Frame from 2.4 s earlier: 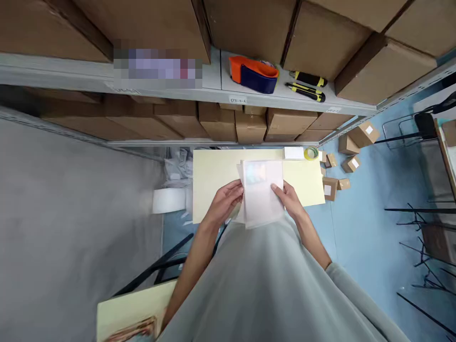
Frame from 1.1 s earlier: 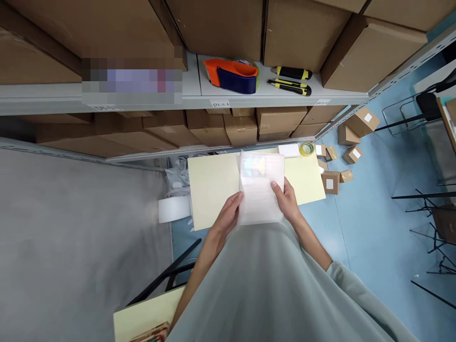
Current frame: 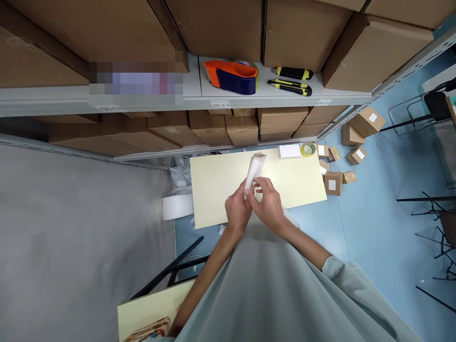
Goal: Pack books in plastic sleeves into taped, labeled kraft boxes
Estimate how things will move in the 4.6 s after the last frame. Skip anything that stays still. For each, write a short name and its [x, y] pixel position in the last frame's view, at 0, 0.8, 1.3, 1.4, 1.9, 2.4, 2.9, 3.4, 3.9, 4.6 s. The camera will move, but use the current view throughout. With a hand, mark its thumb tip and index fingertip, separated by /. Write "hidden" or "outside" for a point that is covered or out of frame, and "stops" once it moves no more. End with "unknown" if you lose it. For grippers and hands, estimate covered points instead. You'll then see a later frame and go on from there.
book in translucent white sleeve: [254, 173] [258, 193] [257, 196] [257, 198] [255, 205] [249, 217] [250, 197] [286, 203] [294, 201] [285, 202]
left hand: [256, 191]/[253, 182] [247, 191]/[251, 187] [250, 199]/[253, 192] [249, 200]/[253, 193] [246, 207]/[250, 200] [239, 222]/[245, 210] [249, 219]/[249, 205] [254, 205]/[249, 194] [280, 203]/[275, 205] [274, 203]/[275, 202]
right hand: [246, 190]/[249, 181] [277, 182]/[272, 183] [275, 187]/[270, 186] [275, 188]/[269, 187] [270, 199]/[274, 186] [263, 212]/[265, 196] [239, 224]/[250, 205] [300, 196]/[293, 192] [306, 192]/[299, 187] [296, 191]/[289, 186]

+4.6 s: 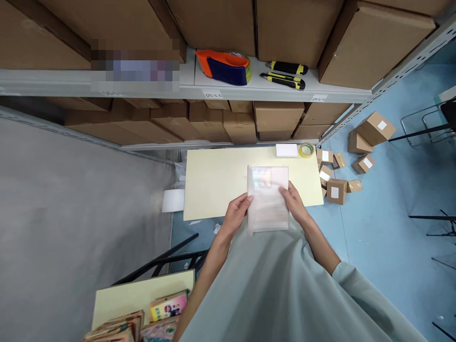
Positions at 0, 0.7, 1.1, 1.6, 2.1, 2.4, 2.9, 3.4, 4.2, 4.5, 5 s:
book in translucent white sleeve: [269, 199] [203, 192] [192, 178] [197, 172] [200, 168] stops
left hand: [253, 196]/[258, 197] [185, 191]/[189, 193] [180, 179]/[180, 176] [188, 175]/[188, 170] [147, 229]/[157, 220] [138, 313]/[155, 292] outside outside outside outside outside
right hand: [279, 186]/[275, 182] [215, 190]/[220, 179] [194, 177]/[202, 169] [195, 174]/[207, 166] [183, 208]/[191, 198] [171, 267]/[175, 251] outside outside outside outside outside

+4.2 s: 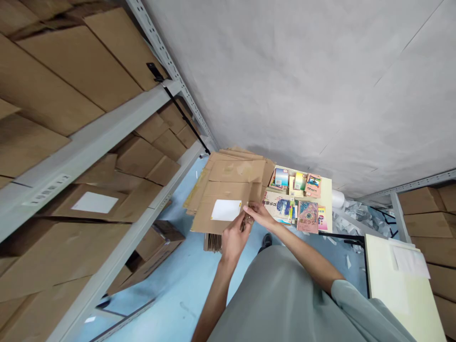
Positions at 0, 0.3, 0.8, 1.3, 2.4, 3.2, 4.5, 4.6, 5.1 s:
kraft cardboard box with white label: [230, 196] [248, 198] [328, 224] [421, 312] outside [439, 324] outside stops
left hand: [246, 222]/[247, 210] [252, 217]/[250, 209] [307, 207]/[304, 202] [411, 275]/[399, 262] outside [446, 300]/[432, 269] outside outside outside
right hand: [243, 209]/[243, 210] [268, 209]/[267, 214] [374, 258]/[357, 258] outside outside outside outside outside outside

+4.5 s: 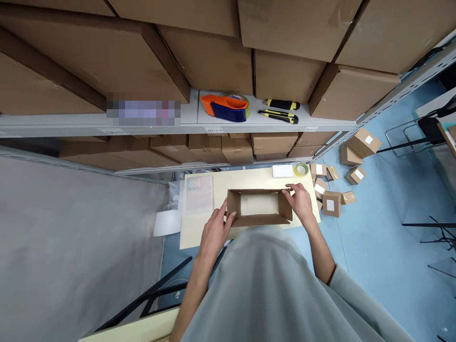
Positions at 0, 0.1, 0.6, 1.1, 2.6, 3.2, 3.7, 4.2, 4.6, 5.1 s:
kraft cardboard box with white label: [259, 206] [258, 206] [257, 205] [257, 208] [270, 204] [268, 210] [268, 208] stops
left hand: [233, 213]/[230, 199] [231, 214]/[230, 201] [250, 231]/[246, 208] [239, 229]/[242, 213] [254, 200]/[246, 190] [256, 206]/[251, 197] [252, 204]/[249, 201] stops
right hand: [285, 190]/[285, 187] [286, 186]/[285, 186] [278, 190]/[279, 185] [280, 192]/[280, 189] [291, 192]/[292, 187] [289, 202]/[291, 198] [288, 197]/[288, 192] [288, 198]/[288, 192] [288, 199]/[289, 194] [234, 120]/[234, 104]

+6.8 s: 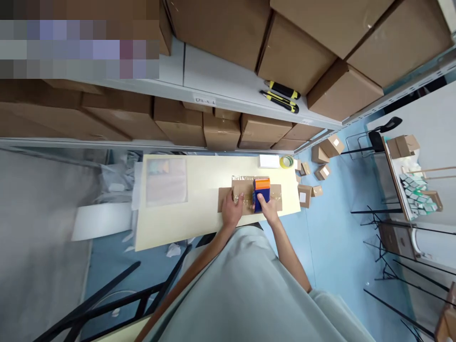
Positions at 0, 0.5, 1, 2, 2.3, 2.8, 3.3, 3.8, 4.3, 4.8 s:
orange and blue tape dispenser: [261, 193] [262, 196] [263, 194] [259, 198] [258, 199] [258, 203] [264, 230] [266, 247] [281, 238] [258, 207]
right hand: [259, 193]/[256, 201] [259, 196]/[257, 202] [260, 195]/[257, 201] [257, 197]/[259, 203] [257, 199]/[258, 205] [255, 211]/[257, 205] [257, 234]/[267, 233] [275, 235]/[275, 247] [287, 235]/[288, 245] [256, 218]/[275, 214]

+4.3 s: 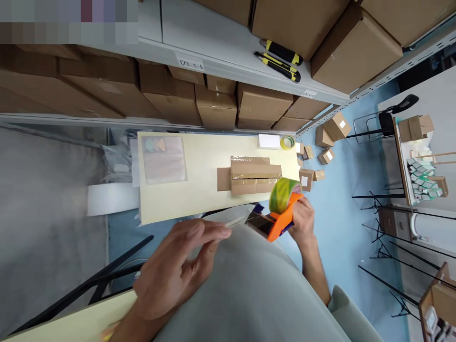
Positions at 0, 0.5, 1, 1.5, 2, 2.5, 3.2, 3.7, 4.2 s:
kraft cardboard box with white label: [253, 177] [253, 177] [253, 177] [253, 177] [253, 177] [253, 177] [262, 174] stops
orange and blue tape dispenser: [276, 215] [253, 185] [250, 177] [254, 178] [250, 178] [251, 177] [257, 176] [258, 176] [261, 175]
left hand: [214, 236]/[202, 226] [221, 182]/[213, 170] [221, 179]/[214, 172] [224, 180]/[216, 172] [223, 182]/[216, 176] [234, 180]/[225, 174] [241, 183]/[241, 175] [258, 195]/[241, 163] [258, 194]/[248, 160]
right hand: [281, 210]/[282, 221] [251, 195]/[272, 192] [242, 187]/[262, 183] [245, 185]/[269, 187] [240, 186]/[263, 184] [240, 185]/[260, 183] [245, 188]/[263, 183] [246, 189]/[263, 183] [249, 187]/[265, 184]

